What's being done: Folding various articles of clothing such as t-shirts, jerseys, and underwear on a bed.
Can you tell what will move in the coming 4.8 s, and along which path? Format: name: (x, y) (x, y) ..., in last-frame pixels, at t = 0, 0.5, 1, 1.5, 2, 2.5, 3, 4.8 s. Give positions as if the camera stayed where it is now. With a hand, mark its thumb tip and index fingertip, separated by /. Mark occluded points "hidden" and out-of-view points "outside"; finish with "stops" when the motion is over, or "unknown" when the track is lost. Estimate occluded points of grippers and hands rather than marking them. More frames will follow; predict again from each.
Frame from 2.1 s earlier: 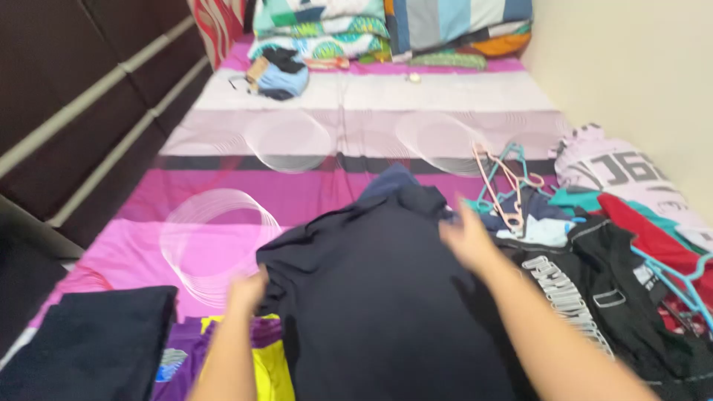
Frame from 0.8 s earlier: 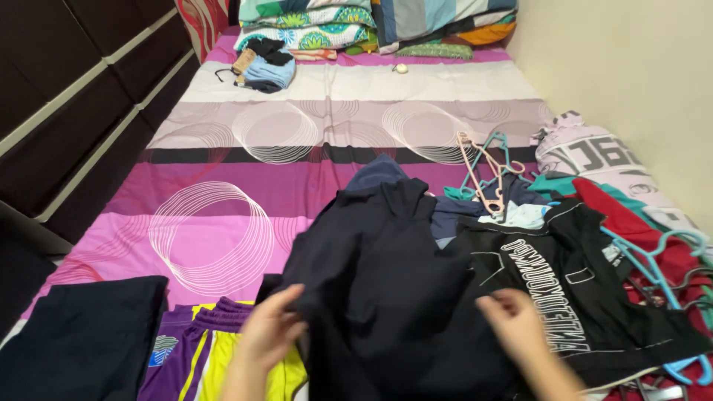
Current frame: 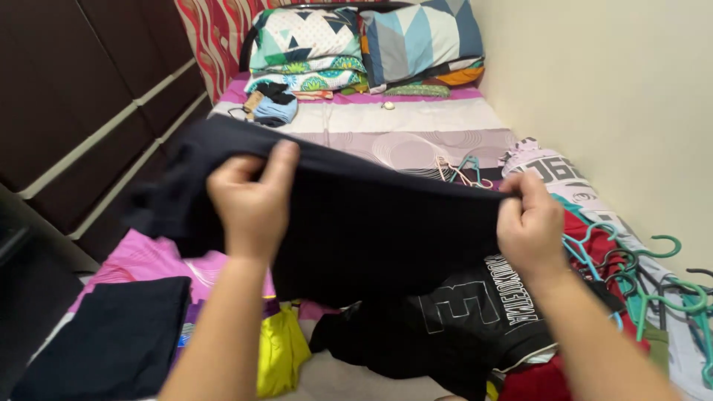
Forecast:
plain black t-shirt: (356, 217) (375, 212) (367, 272) (392, 326) (398, 331) (400, 319) (325, 309) (376, 285)
left hand: (287, 145)/(285, 166) (87, 116)/(78, 118) (246, 198)/(240, 214) (237, 356)/(222, 360) (269, 321)/(257, 330) (237, 298)/(243, 297) (102, 276)/(127, 270) (116, 248)/(114, 244)
right hand: (507, 198)/(500, 192) (577, 170)/(572, 148) (487, 181)/(485, 175) (522, 348)/(510, 333) (512, 316)/(523, 326) (529, 296)/(540, 307) (504, 228)/(495, 226) unknown

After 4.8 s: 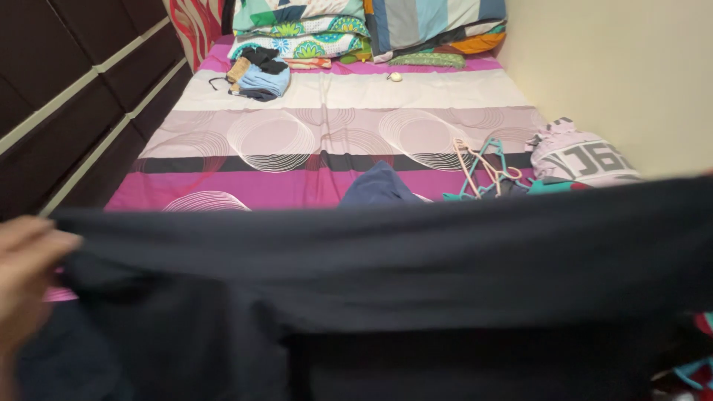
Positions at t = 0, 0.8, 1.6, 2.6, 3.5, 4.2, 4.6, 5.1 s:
plain black t-shirt: (390, 290) (413, 315) (410, 313) (386, 344) (399, 341) (395, 349) (396, 360) (398, 312)
left hand: (81, 249)/(80, 243) (272, 334)/(251, 338) (254, 320)/(259, 318) outside (209, 399)/(227, 397) outside outside (215, 347)/(229, 339)

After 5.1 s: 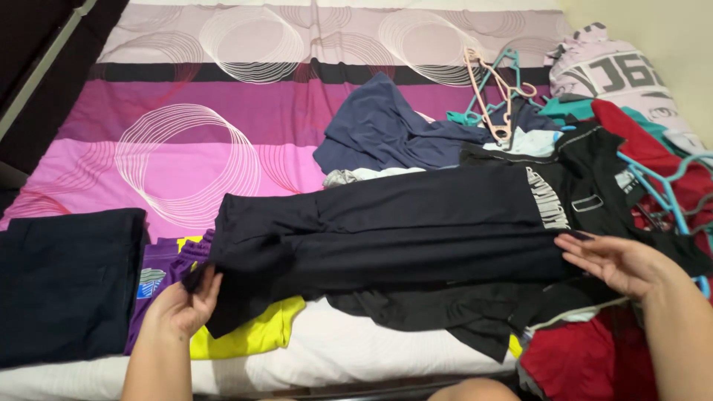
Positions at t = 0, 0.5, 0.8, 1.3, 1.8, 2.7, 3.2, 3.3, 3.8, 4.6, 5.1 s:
plain black t-shirt: (384, 239) (395, 241) (393, 233) (391, 236) (410, 259) (422, 253) (426, 256) (423, 257) (426, 258) (421, 255) (417, 258)
left hand: (192, 275)/(208, 268) (184, 286)/(199, 294) (196, 238)/(205, 258) (228, 299)/(220, 301) (220, 325)/(217, 312) (274, 239)/(267, 229) (263, 235)/(261, 232) (262, 237)/(260, 231) (245, 286)/(248, 285) (246, 257)/(234, 242) (226, 308)/(212, 320)
right hand: (592, 239)/(575, 236) (610, 252)/(609, 260) (554, 226)/(556, 226) (549, 255)/(564, 248) (578, 269)/(597, 263) (318, 234)/(322, 231) (339, 235)/(339, 227) (336, 235)/(337, 225) (342, 289)/(341, 282) (338, 261)/(339, 232) (335, 246)/(337, 229)

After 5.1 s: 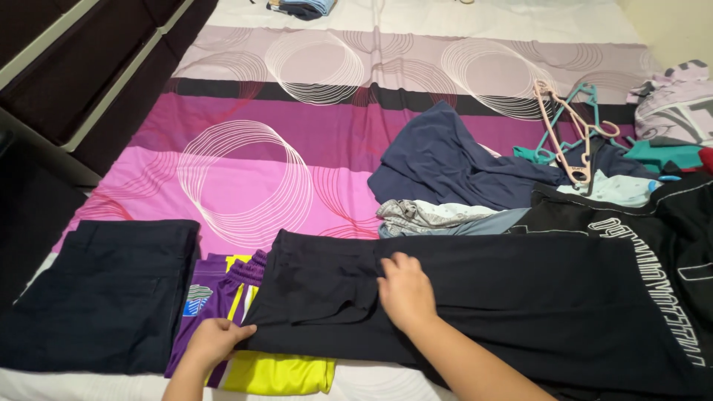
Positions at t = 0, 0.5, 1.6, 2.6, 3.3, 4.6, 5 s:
plain black t-shirt: (468, 306) (471, 304) (476, 298) (473, 295) (454, 293) (437, 296) (440, 308)
left hand: (255, 328)/(240, 339) (294, 264)/(289, 267) (297, 293)/(282, 290) (284, 274)/(270, 266) (438, 286)/(439, 276) (437, 298)/(432, 273) (460, 276)/(464, 271)
right hand: (377, 281)/(381, 262) (330, 309)/(321, 297) (344, 298)/(353, 277) (404, 277)/(393, 253) (636, 300)/(640, 290) (606, 313)/(631, 308) (604, 301)/(595, 277)

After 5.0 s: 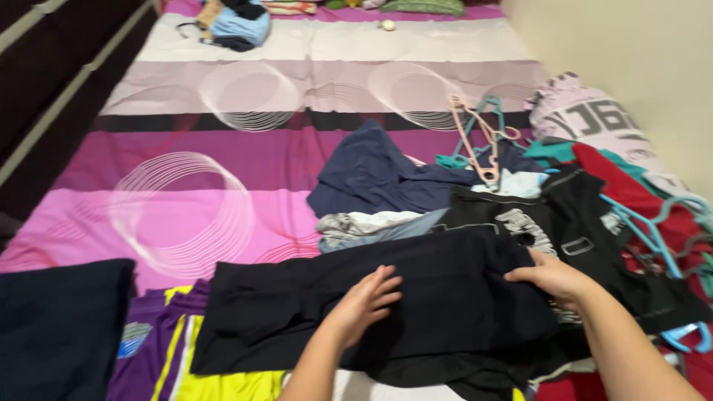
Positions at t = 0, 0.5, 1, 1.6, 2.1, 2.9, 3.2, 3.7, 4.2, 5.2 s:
plain black t-shirt: (373, 306) (298, 300) (289, 293) (230, 291) (257, 308) (268, 211) (266, 204) (264, 216) (255, 209) (251, 208)
left hand: (379, 272)/(390, 269) (299, 256)/(313, 264) (238, 295)/(220, 299) (243, 274)/(279, 280) (186, 248)/(234, 236) (254, 260)/(241, 268) (248, 243)/(239, 252) (249, 272)/(229, 274) (248, 263)/(240, 271) (277, 284)/(275, 264)
right hand: (505, 278)/(500, 260) (354, 306)/(362, 251) (375, 292)/(381, 295) (296, 325)/(284, 279) unknown

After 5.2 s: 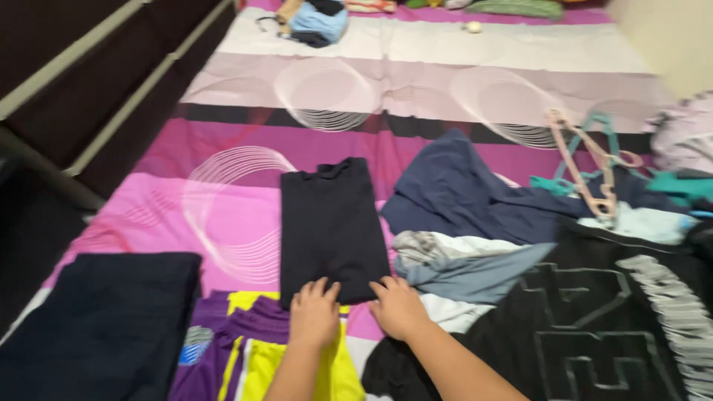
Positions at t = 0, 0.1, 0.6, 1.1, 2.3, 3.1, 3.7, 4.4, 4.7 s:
plain black t-shirt: (332, 232) (337, 236) (335, 267) stops
black jersey with white lettering: (602, 323) (602, 323) (602, 323) (595, 355) outside outside outside outside (598, 371)
light blue plastic hanger: hidden hidden outside outside outside (575, 337) outside stops
left hand: (333, 304)/(332, 282) (340, 309)/(337, 285) (403, 344)/(402, 329) (482, 398)/(478, 355) outside (450, 309)/(458, 327) (451, 336)/(437, 338) (522, 362)/(473, 297) (477, 333)/(494, 340)
right hand: (374, 308)/(374, 282) (390, 303)/(390, 279) (699, 340)/outside outside (666, 366)/(660, 379) unknown

